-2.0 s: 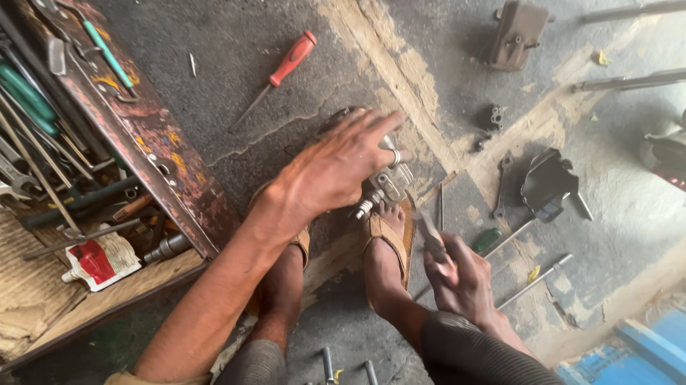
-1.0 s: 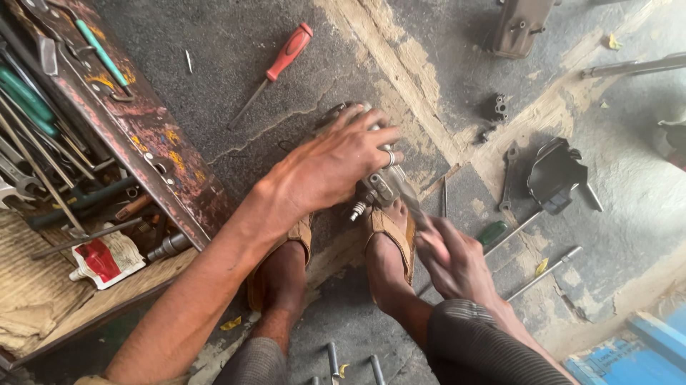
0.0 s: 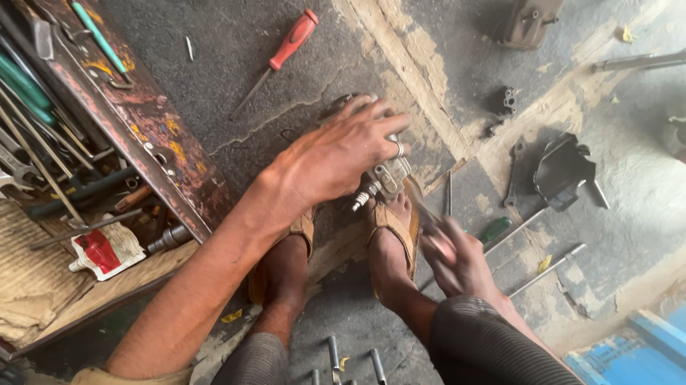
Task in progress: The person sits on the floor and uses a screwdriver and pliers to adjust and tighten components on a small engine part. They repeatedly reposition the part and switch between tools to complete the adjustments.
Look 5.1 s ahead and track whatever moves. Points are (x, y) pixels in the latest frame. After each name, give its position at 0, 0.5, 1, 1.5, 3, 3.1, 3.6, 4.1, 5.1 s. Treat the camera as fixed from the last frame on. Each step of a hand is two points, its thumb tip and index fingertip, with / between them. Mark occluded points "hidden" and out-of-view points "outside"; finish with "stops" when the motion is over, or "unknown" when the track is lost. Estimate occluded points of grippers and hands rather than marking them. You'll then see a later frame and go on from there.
pliers with pink handles: (432, 227) (455, 248) (442, 232) (421, 228) (471, 288) (419, 222) (428, 243) (460, 194) (455, 114)
small metal engine block with spark plug: (371, 152) (376, 151) (371, 150) (370, 151) (369, 149) (368, 151) (366, 151) (367, 147) (381, 131)
left hand: (359, 139)/(383, 152) (357, 136)/(370, 159) (361, 137)/(373, 156) (361, 141)/(375, 157) (353, 144)/(369, 159) (358, 145)/(376, 158) (358, 148)/(372, 158) (356, 145)/(374, 157) (353, 161)/(417, 125)
right hand: (429, 243)/(432, 226) (436, 245)/(436, 228) (435, 238)/(438, 220) (428, 245)/(428, 235) (438, 247)/(439, 231) (423, 245)/(424, 228) (428, 241)/(427, 226) (454, 213)/(463, 205) (457, 170)/(479, 142)

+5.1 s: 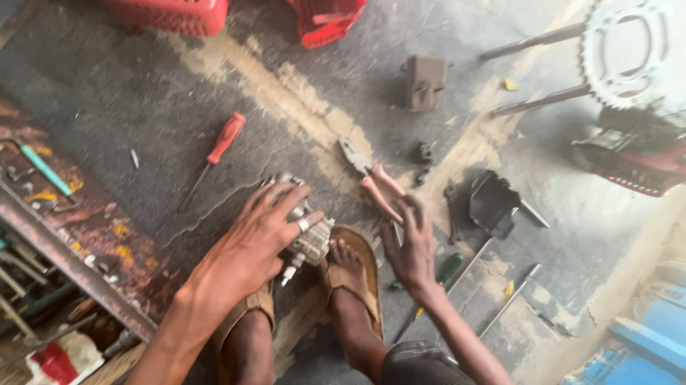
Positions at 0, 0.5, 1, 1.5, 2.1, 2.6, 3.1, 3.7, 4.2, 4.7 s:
small metal engine block with spark plug: (294, 221) (294, 220) (290, 219) (269, 226) stops
small dark bolts: (421, 178) (421, 178) (421, 178) (415, 185) (407, 194) (419, 207) (330, 298) hidden hidden hidden
left hand: (276, 254)/(322, 210) (271, 258)/(319, 208) (283, 258)/(314, 200) (282, 266)/(280, 215) (328, 383)/(332, 350) (332, 336)/(333, 324) (318, 309)/(324, 296) (284, 338)/(289, 329) stops
right hand: (386, 227)/(396, 199) (389, 231)/(398, 213) (446, 209)/(450, 198) (407, 198)/(410, 186) (403, 202)/(405, 199) (411, 201)/(411, 189) (327, 303)/(325, 288) (318, 250)/(317, 241) (317, 242)/(318, 238) (317, 243)/(317, 241)

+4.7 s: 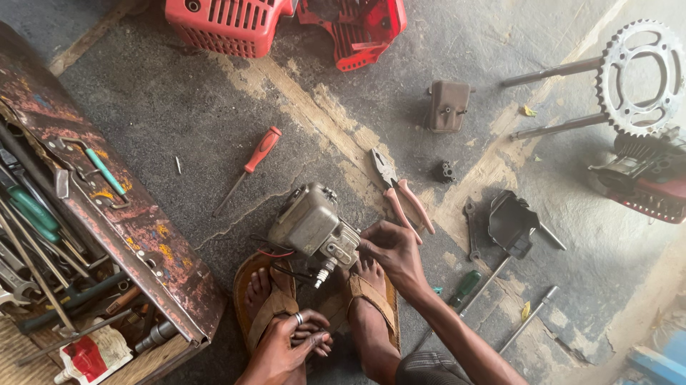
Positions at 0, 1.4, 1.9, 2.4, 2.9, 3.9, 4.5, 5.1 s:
left hand: (325, 334)/(327, 326) (339, 306)/(345, 288) (338, 284)/(342, 269) (340, 295)/(336, 279) (322, 333)/(329, 311) (324, 268)/(316, 232) (353, 290)/(298, 220) (381, 301)/(370, 259)
right hand: (359, 243)/(359, 241) (363, 247)/(359, 245) (358, 264)/(359, 260) (349, 281)/(344, 279) (347, 265)/(346, 271) (348, 261)/(349, 273) (345, 265)/(351, 272) (396, 290)/(400, 278)

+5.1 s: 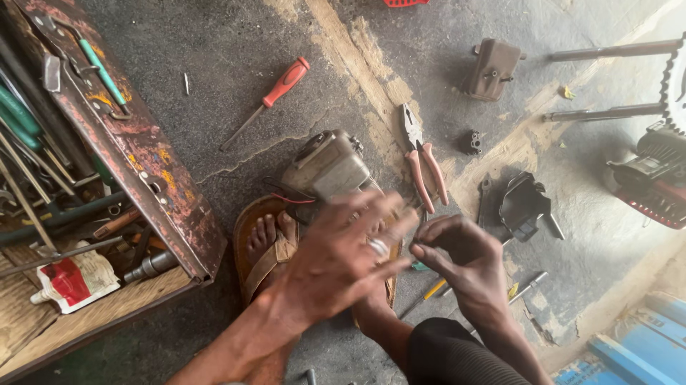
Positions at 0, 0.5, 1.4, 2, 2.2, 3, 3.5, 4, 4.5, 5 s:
T-handle driver with teal grip: (421, 257) (421, 257) (479, 264) (469, 274) (457, 263) (486, 225) (503, 203) (473, 178) (445, 183) (421, 185)
small metal engine block with spark plug: (329, 171) (329, 171) (329, 171) (329, 171) (329, 171) (329, 171) (329, 171) (348, 193) (340, 199) (341, 199)
left hand: (404, 262)/(407, 216) (376, 244)/(392, 218) (373, 265)/(394, 252) (345, 259)/(376, 245) (332, 258)/(366, 237) unknown
right hand: (418, 253)/(423, 241) (422, 268)/(424, 238) (546, 281)/(526, 262) (496, 272)/(498, 271) (487, 263)/(484, 255) (455, 231)/(454, 225) (501, 218)/(509, 192) (494, 185)/(508, 146) (461, 195)/(460, 157) (441, 200)/(433, 162)

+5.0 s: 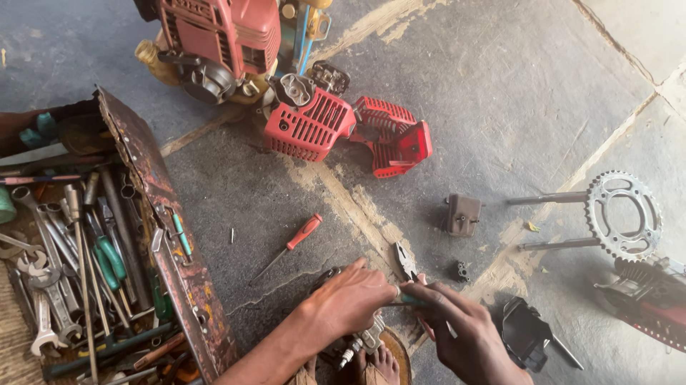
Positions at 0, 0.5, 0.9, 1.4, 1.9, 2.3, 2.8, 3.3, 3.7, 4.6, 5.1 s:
T-handle driver with teal grip: (405, 301) (385, 308) (382, 311) (380, 315) (390, 324) (388, 322) (393, 312) (379, 318) (384, 305) (377, 316) (392, 305)
small metal engine block with spark plug: (354, 319) (355, 325) (355, 326) (351, 318) (349, 314) (348, 314) (343, 300) (345, 302) stops
left hand: (360, 295)/(377, 303) (376, 321)/(362, 312) (373, 322)/(355, 310) (352, 336)/(368, 307) (347, 348)/(374, 304) (349, 347)/(374, 303) (380, 313)/(376, 309) (375, 309)/(377, 308) stops
right hand: (423, 311)/(409, 282) (412, 323)/(392, 308) (406, 331)/(383, 314) (395, 350)/(375, 318) (390, 357)/(374, 322) (392, 359)/(375, 321) (379, 329)/(380, 293) (413, 329)/(389, 298) (409, 329)/(397, 302) (392, 328)/(366, 304) (414, 333)/(404, 303)

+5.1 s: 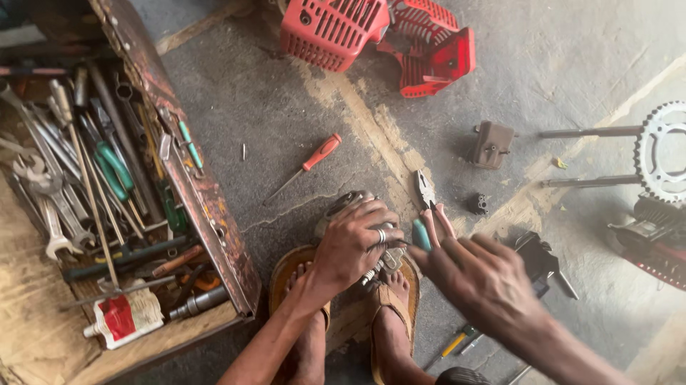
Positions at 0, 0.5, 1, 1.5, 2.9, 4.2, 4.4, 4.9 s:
T-handle driver with teal grip: (418, 237) (417, 247) (416, 257) (419, 239) (416, 243) (409, 246) (412, 238) (408, 243)
right hand: (439, 266)/(431, 236) (442, 263)/(434, 250) (437, 265)/(421, 229) (429, 260)/(426, 242) (442, 259)/(430, 239) (440, 267)/(417, 238) (421, 255)/(421, 247) (411, 258)/(414, 234)

